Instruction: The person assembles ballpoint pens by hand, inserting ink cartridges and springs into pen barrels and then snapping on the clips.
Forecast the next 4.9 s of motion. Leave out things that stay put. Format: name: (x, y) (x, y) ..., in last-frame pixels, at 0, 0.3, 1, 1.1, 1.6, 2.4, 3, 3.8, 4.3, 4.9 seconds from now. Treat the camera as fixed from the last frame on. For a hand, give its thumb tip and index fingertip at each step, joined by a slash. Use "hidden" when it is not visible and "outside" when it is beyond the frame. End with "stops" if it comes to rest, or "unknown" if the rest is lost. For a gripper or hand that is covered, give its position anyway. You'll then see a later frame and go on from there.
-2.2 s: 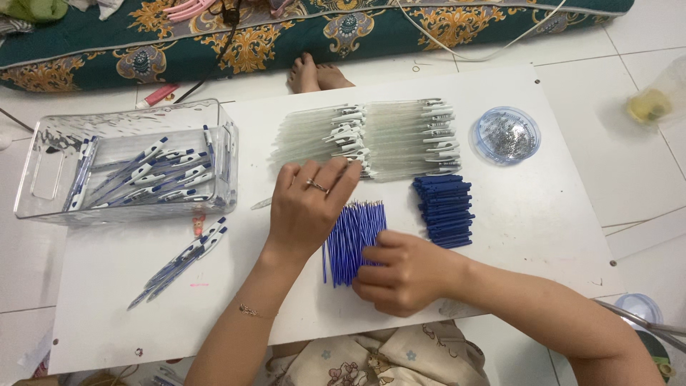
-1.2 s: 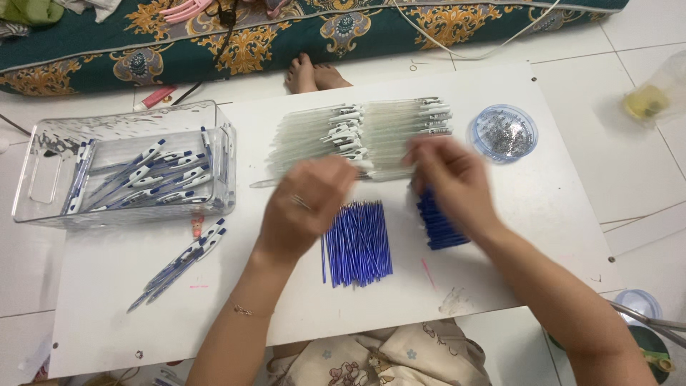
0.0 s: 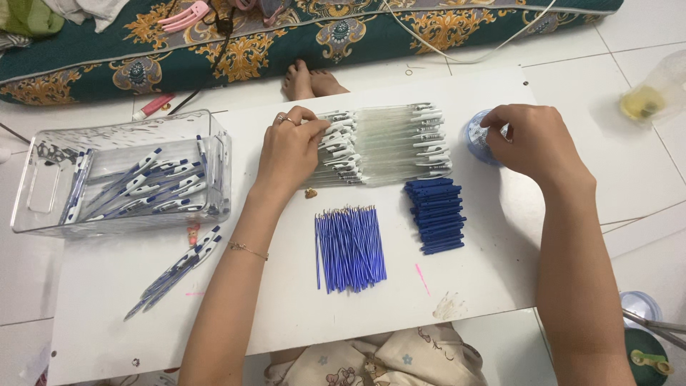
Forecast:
clear ballpoint pen with white clip: (183, 272) (183, 272) (215, 259) (228, 253) (312, 220) (326, 198) (336, 218) (330, 212) (329, 217) (318, 213)
blue pen plunger: hidden hidden hidden hidden hidden (387, 174) (390, 216) (435, 209) (436, 214) hidden
left hand: (316, 132)/(328, 124) (306, 136)/(323, 118) (223, 266)/(213, 252) (238, 256)/(232, 244) (343, 205)/(350, 198) (337, 195)/(364, 184) (373, 214)/(377, 208) (341, 198)/(361, 200) (347, 204)/(362, 211) (369, 210)/(364, 216)
right hand: (499, 135)/(485, 130) (499, 134)/(485, 128) (491, 132)/(481, 132) (492, 133)/(482, 136) (391, 193)/(371, 196) (408, 161)/(396, 168) (382, 217)/(385, 222) (456, 211)/(448, 222) (453, 215)/(450, 227) (381, 217)/(374, 217)

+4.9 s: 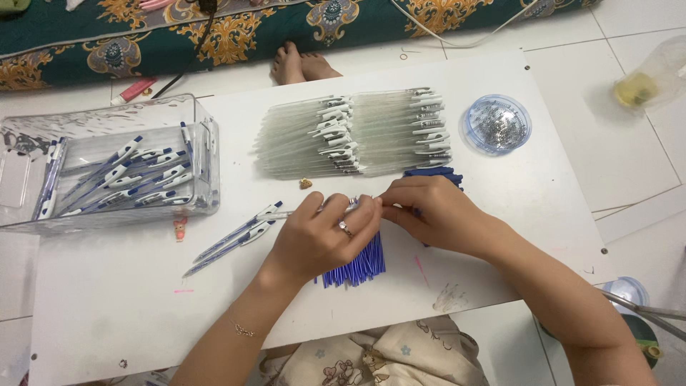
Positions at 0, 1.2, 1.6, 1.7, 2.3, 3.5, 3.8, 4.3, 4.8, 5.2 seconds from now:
clear ballpoint pen with white clip: (324, 210) (287, 190) (306, 196) (306, 196) (313, 172) (293, 117) hidden hidden hidden hidden
clear ballpoint pen with white clip: (239, 232) (239, 232) (239, 232) (239, 232) (239, 232) (257, 220) (259, 219) (342, 173) (354, 191) (351, 185)
left hand: (373, 204)/(368, 211) (341, 175)/(344, 179) (365, 198)/(359, 212) (367, 202)/(362, 212) (328, 164)/(335, 153) (303, 129)/(304, 124) (268, 235)/(257, 221) (352, 180)/(350, 175) (382, 189)/(376, 165) (375, 189)/(382, 170)
right hand: (385, 211)/(377, 210) (348, 278)/(348, 278) (376, 204)/(353, 207) (372, 203)/(347, 212) (512, 114)/(507, 114) (495, 114)/(494, 118) (494, 113)/(492, 116) (393, 171)/(392, 164) (386, 181)/(392, 183) (401, 172)/(396, 169)

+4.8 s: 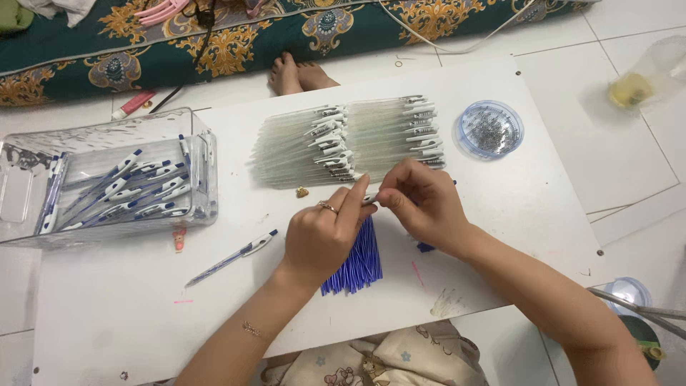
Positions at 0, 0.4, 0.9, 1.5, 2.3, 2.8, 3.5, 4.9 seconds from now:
clear ballpoint pen with white clip: (343, 205) (340, 199) (332, 192) (337, 198) (317, 206) (283, 194) (286, 186) (308, 212)
blue pen plunger: hidden (384, 186) (409, 161) (441, 209) hidden hidden hidden hidden
blue ink cartridge: hidden hidden hidden hidden hidden (394, 177) (380, 251) hidden
left hand: (373, 201)/(365, 178) (365, 201)/(372, 183) (351, 189)/(350, 179) (356, 195)/(351, 184) (371, 209)/(367, 215) (319, 175)/(341, 167) (342, 192)/(337, 197) (368, 200)/(351, 216)
right hand: (376, 193)/(383, 194) (391, 183)/(385, 181) (431, 151)/(428, 154) (460, 211)/(464, 219) (379, 209)/(373, 209) (424, 199)/(427, 220) (398, 286)/(403, 277) (361, 214)/(360, 203)

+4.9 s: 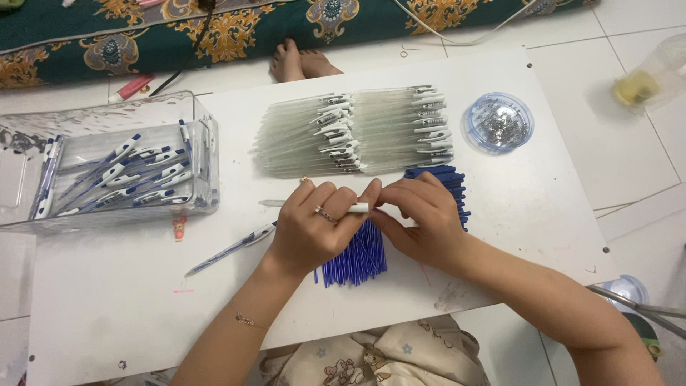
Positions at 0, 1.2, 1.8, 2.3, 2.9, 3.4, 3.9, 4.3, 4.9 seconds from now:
clear ballpoint pen with white clip: (316, 206) (401, 176) (421, 126) (405, 127) hidden hidden hidden hidden hidden
clear ballpoint pen with white clip: (233, 249) (233, 249) (259, 226) (272, 202) (336, 197) (350, 208) (343, 209) (346, 211) (347, 196)
blue pen plunger: hidden hidden hidden hidden (382, 192) (386, 199) (416, 173) (447, 196) hidden
left hand: (375, 194)/(357, 211) (368, 190)/(366, 185) (256, 241)/(247, 230) (271, 209)/(267, 207) (366, 200)/(372, 186) (369, 209)/(388, 196) (361, 205)/(375, 206) (364, 212)/(374, 214) (348, 192)/(362, 194)
right hand: (366, 209)/(366, 197) (408, 186)/(405, 170) (421, 126)/(423, 123) (406, 130)/(408, 129) (375, 196)/(379, 192) (395, 185)/(397, 191) (436, 177)/(439, 182) (453, 198)/(452, 197) (434, 203)/(423, 193)

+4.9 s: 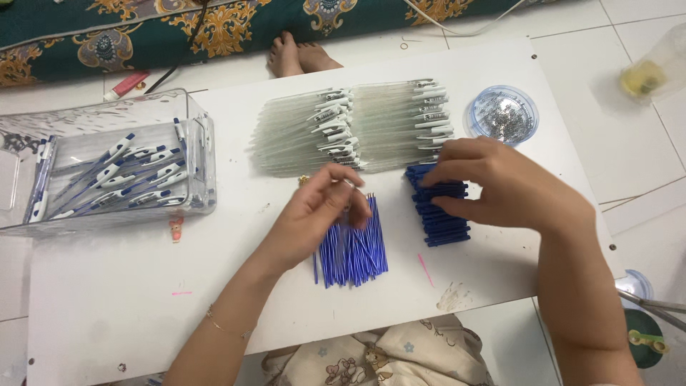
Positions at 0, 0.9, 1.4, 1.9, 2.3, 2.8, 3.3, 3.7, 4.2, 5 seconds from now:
clear ballpoint pen with white clip: (345, 193) (569, 108) (498, 109) (508, 99) (533, 150) (545, 179) (540, 179) (536, 179) (433, 155) (406, 102)
left hand: (347, 188)/(362, 189) (376, 212)/(388, 214) (367, 211)/(371, 214) (314, 257)/(315, 273) (329, 247)/(315, 260) (498, 208)/(458, 157) (494, 211)/(455, 163) (508, 217)/(464, 163) (380, 161)/(347, 109) (155, 194)/(157, 185)
right hand: (436, 197)/(425, 186) (592, 94)/(551, 93) (460, 132)/(454, 143) (506, 113)/(511, 115) (539, 170)/(536, 139) (540, 183)/(541, 169) (534, 185)/(536, 170) (531, 185)/(532, 170) (469, 156)/(464, 148) (429, 102)/(421, 100)

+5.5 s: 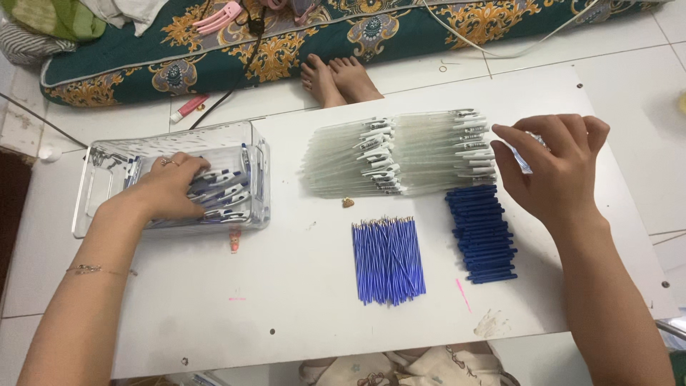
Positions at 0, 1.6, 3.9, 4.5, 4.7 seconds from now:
bunch of ballpoint pens: (204, 193) (236, 315) (273, 257) stops
clear ballpoint pen with white clip: hidden hidden hidden outside (358, 229)
left hand: (202, 214)/(208, 168) (235, 310)/(219, 274) unknown
right hand: (499, 133)/(494, 135) (476, 158)/(471, 161) outside (372, 380)/outside (445, 232)/(429, 252)

